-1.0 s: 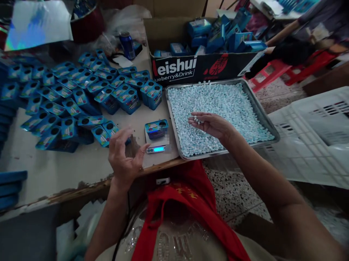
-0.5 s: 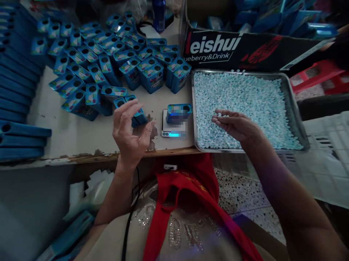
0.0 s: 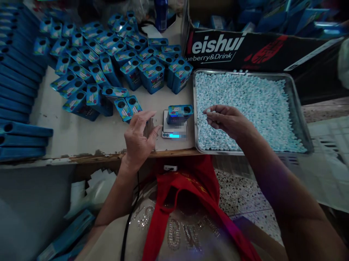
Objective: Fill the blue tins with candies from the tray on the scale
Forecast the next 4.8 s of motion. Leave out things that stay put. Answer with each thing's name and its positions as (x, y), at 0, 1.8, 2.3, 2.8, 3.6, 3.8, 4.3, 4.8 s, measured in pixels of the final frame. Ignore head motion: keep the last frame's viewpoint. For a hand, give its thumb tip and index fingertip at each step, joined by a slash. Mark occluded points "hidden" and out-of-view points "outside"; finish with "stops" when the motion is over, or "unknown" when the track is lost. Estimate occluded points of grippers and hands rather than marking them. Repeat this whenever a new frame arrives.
blue candy tin: (180, 113) (9, 127) (26, 118) stops
blue candy tin: (135, 107) (162, 109) (178, 113) stops
handful of pale blue candies: hidden hidden hidden hidden (243, 107) (232, 107) (221, 100) (222, 101)
left hand: (158, 125)/(158, 113) (41, 124)/(37, 122) unknown
right hand: (202, 114)/(205, 115) (168, 110)/(173, 111) (197, 111)/(197, 111) (213, 113)/(214, 112) (244, 97)/(245, 101) (229, 94)/(231, 99) (219, 83)/(220, 93) (218, 92)/(222, 92)

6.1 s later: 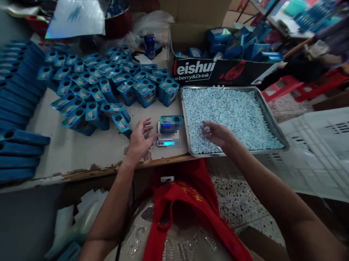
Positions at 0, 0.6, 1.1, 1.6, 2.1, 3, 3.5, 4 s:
handful of pale blue candies: (206, 129) (188, 112) (184, 115) (215, 121) (193, 116) (212, 107) (202, 125) hidden
right hand: (199, 122)/(206, 123) (177, 117)/(184, 115) (178, 124)/(175, 119) (203, 114)/(208, 113) (188, 115)/(190, 112) (203, 103)/(209, 104) (197, 121)/(199, 123) (181, 120)/(175, 124)

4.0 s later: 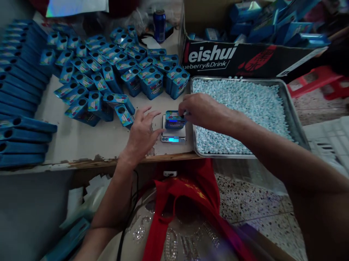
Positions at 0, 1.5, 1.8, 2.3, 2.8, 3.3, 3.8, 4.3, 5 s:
handful of pale blue candies: hidden (213, 116) (211, 107) (189, 110) hidden hidden hidden hidden hidden
left hand: (161, 130)/(162, 114) (157, 121)/(158, 113) (153, 123)/(153, 115) (151, 123)/(150, 115) (149, 123)/(149, 114) (145, 120)/(144, 112) (145, 122)/(145, 116) (147, 135)/(148, 129) (151, 137)/(151, 133)
right hand: (188, 115)/(182, 120) (205, 118)/(210, 116) (200, 110)/(205, 109) (183, 119)/(182, 116) (193, 109)/(192, 109) (181, 97)/(181, 101) (185, 105)/(184, 108) (204, 128)/(199, 120) (216, 118)/(222, 119)

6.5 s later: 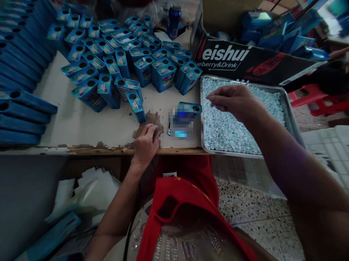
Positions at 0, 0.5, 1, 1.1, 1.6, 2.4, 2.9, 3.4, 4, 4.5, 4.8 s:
blue candy tin: (188, 112) (188, 112) (188, 112) (188, 112) (97, 50) (28, 93) (34, 86) stops
blue candy tin: (136, 105) (136, 105) (136, 105) (136, 105) (136, 105) (142, 111) (186, 111) (189, 111) (189, 111) (196, 106) (224, 98)
handful of pale blue candies: hidden hidden hidden hidden hidden hidden hidden hidden (255, 109) (239, 99) (259, 83)
left hand: (158, 132)/(159, 128) (156, 130)/(158, 128) (158, 129)/(160, 127) (175, 123)/(176, 113) (100, 68)/(104, 43) (39, 89)/(42, 87) unknown
right hand: (207, 102)/(209, 101) (214, 110)/(216, 110) (200, 99)/(206, 101) (210, 97)/(214, 99) (171, 104)/(162, 97) (151, 108)/(153, 110) (192, 113)/(194, 112) (224, 110)/(225, 106) (255, 96)/(258, 110) (244, 82)/(240, 98) (286, 47)/(244, 68)

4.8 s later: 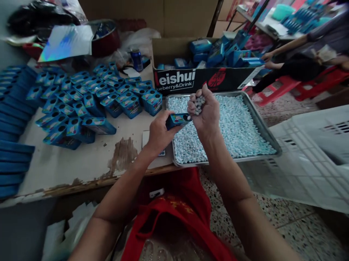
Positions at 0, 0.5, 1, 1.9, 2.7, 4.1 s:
blue candy tin: (178, 120) (188, 124) (150, 134) (151, 137) (151, 137) (165, 120)
handful of pale blue candies: (199, 104) (220, 109) (206, 127) (205, 138) (167, 124) (187, 126)
left hand: (181, 127)/(177, 116) (190, 130)/(186, 119) (154, 137)/(146, 129) (129, 148)/(127, 143) (134, 147)/(131, 139) (163, 125)/(158, 116)
right hand: (201, 79)/(186, 94) (232, 84)/(219, 104) (204, 122)/(205, 121) (196, 137)/(203, 135) (163, 131)/(163, 132) (186, 118)/(188, 117)

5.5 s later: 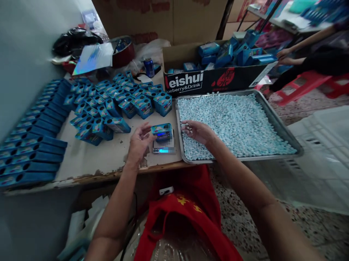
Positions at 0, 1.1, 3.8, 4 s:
handful of pale blue candies: (187, 128) (176, 122) hidden hidden
left hand: (157, 137)/(148, 125) (131, 140)/(125, 134) unknown
right hand: (184, 123)/(184, 123) (167, 122)/(175, 123) (193, 129)/(195, 126) (197, 133)/(195, 128)

